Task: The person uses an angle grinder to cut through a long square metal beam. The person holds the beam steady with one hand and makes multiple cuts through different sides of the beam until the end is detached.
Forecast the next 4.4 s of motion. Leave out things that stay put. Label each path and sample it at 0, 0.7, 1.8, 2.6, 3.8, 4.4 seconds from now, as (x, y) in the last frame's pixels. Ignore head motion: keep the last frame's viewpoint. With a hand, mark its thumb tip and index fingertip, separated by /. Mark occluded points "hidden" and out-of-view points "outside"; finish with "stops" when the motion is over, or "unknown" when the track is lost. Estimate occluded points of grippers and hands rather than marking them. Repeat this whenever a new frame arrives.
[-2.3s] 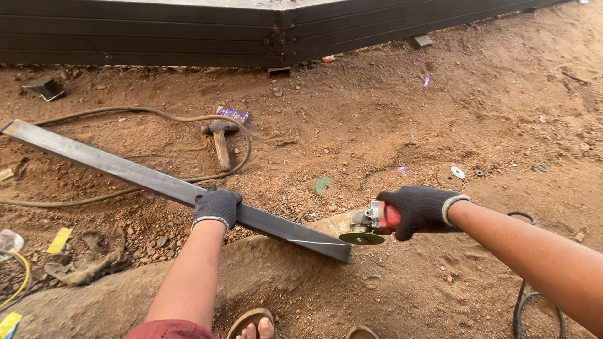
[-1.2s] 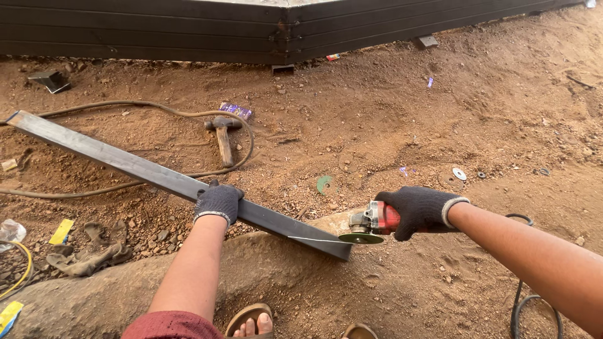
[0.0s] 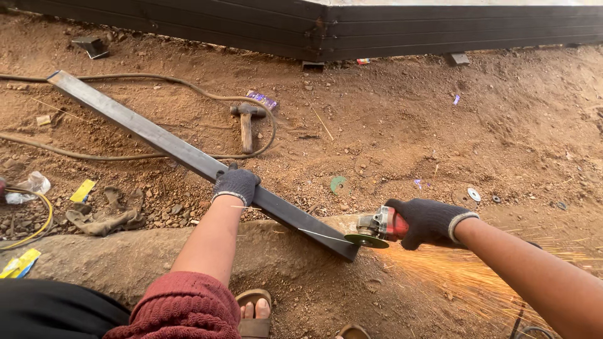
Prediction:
red angle grinder with green disc: (396, 224) (395, 223) (390, 220) (382, 219) (379, 217) (376, 217)
right hand: (411, 245)/(387, 205) (410, 245)/(386, 207) (406, 242)/(382, 202) (399, 239)/(375, 200) (396, 239)/(374, 200) (392, 239)/(370, 199)

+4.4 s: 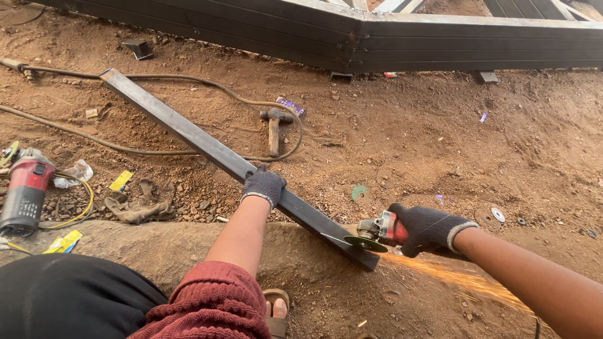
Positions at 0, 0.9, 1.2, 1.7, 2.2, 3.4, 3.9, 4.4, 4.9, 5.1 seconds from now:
red angle grinder with green disc: (396, 229) (394, 227) (393, 227) (388, 226) (387, 226) (380, 223) (377, 223) stops
right hand: (411, 253)/(391, 210) (408, 250)/(389, 207) (408, 250)/(389, 207) (401, 250)/(383, 206) (403, 248)/(385, 207) (392, 245)/(376, 205) (392, 243)/(376, 205) stops

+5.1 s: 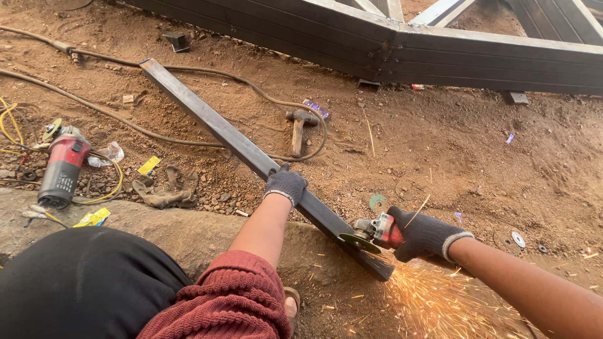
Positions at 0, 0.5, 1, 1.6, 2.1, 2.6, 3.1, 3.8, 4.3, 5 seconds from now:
red angle grinder with green disc: (391, 233) (389, 231) (385, 230) (385, 229) (405, 229) (388, 228) (380, 227) (382, 230) (441, 246) (425, 250)
left hand: (298, 191)/(303, 188) (298, 191)/(303, 188) (297, 191)/(304, 188) (299, 191)/(303, 187) (297, 188)/(301, 186) (295, 192)/(301, 188) (296, 192)/(302, 189) (296, 192)/(301, 189) (294, 187)/(301, 185) (286, 200)/(305, 184)
right hand: (403, 254)/(391, 218) (401, 254)/(390, 218) (396, 252)/(386, 214) (394, 252)/(384, 216) (412, 252)/(398, 215) (398, 252)/(382, 212) (389, 249)/(375, 210) (395, 252)/(379, 214) (449, 270)/(432, 230) (437, 275)/(421, 234)

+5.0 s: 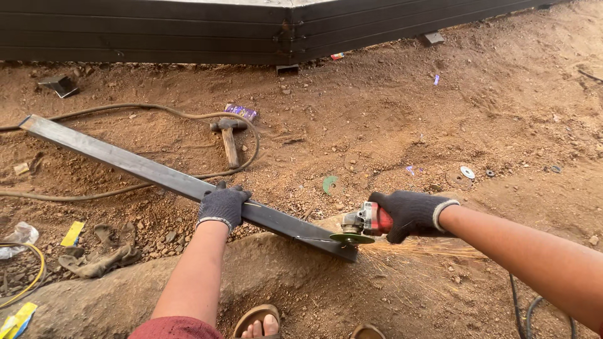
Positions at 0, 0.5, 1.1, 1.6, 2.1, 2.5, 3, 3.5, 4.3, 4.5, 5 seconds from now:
long square metal beam: (187, 186) (191, 187) (193, 185) (194, 184) (195, 184) (198, 184) (197, 185) (197, 186) (193, 179) (196, 174) (205, 177)
red angle grinder with green disc: (379, 218) (376, 219) (364, 217) (366, 215) (358, 216) (357, 216) (379, 214) (415, 220) (408, 210) (435, 202) (489, 211)
left hand: (236, 218)/(251, 194) (238, 214)/(253, 194) (240, 213)/(254, 192) (241, 212)/(254, 193) (243, 210)/(258, 191) (244, 209)/(259, 191) (247, 209)/(257, 193) (247, 209)/(258, 193) (247, 208)/(260, 190) (261, 199)/(266, 187) (263, 212)/(267, 201)
right hand: (395, 239)/(372, 205) (394, 238)/(370, 204) (379, 238)/(357, 205) (380, 236)/(359, 205) (375, 235)/(355, 204) (375, 235)/(356, 205) (395, 234)/(372, 201) (432, 236)/(405, 212) (428, 230)/(402, 202) (445, 225)/(421, 196) (494, 231)/(481, 189)

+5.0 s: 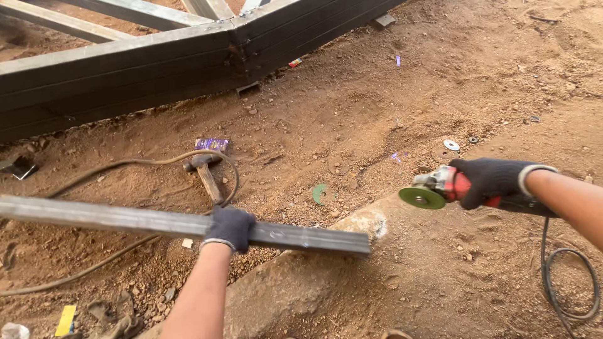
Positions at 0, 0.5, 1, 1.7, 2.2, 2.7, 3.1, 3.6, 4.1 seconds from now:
long square metal beam: (181, 225) (211, 236) (215, 228) (215, 228) (215, 228) (204, 218) (230, 214) (197, 258) (235, 264)
red angle grinder with green disc: (462, 186) (501, 186) (528, 191) (516, 187) (548, 194) (559, 213) (575, 215) (528, 203) (537, 204)
short wedge-shaped metal offcut: hidden hidden (303, 209) (314, 198) (321, 192) stops
left hand: (247, 244)/(250, 232) (374, 257)/(383, 221) (310, 219)/(295, 181) (377, 202)/(375, 180) (317, 174)/(284, 163) (316, 242)/(304, 210) (283, 232)/(282, 212) (280, 266)/(278, 240) (290, 271)/(285, 246)
right hand: (470, 205)/(449, 167) (505, 203)/(490, 175) (524, 209)/(515, 181) (522, 207)/(511, 179) (551, 217)/(536, 190) (562, 232)/(552, 206) (532, 235)/(520, 214) (527, 223)/(518, 202) (518, 220)/(527, 184)

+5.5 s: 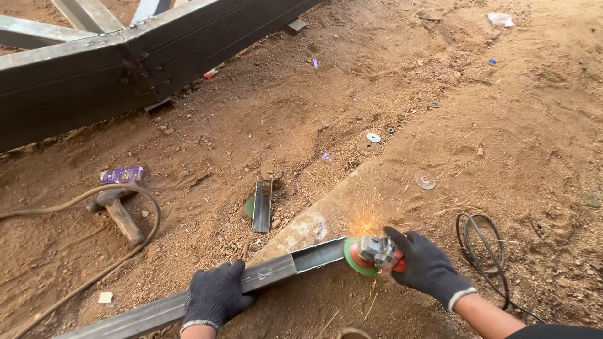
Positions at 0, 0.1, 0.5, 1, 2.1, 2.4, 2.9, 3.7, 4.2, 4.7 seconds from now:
long square metal beam: (170, 309) (168, 310) (166, 308) (156, 315) (256, 281) (239, 291) (276, 287) (242, 293) outside outside
red angle grinder with green disc: (396, 258) (399, 261) (432, 271) (418, 274) (434, 270) (430, 272) (414, 261) (422, 254) (415, 237) (371, 225)
left hand: (253, 299)/(240, 278) (254, 299)/(239, 278) (254, 295)/(242, 273) (246, 299)/(242, 276) (311, 268)/(293, 240) (309, 269)/(296, 236) (316, 280)/(302, 252) (266, 309)/(265, 268) (214, 327)/(217, 292) (222, 322)/(211, 294)
right hand: (393, 274)/(386, 227) (396, 278)/(388, 231) (411, 274)/(426, 241) (402, 276)/(414, 255) (425, 255)/(427, 256) (417, 259)/(424, 261) (404, 247)/(410, 244) (403, 247)/(429, 217) (409, 255)/(402, 204) (373, 239)/(346, 205)

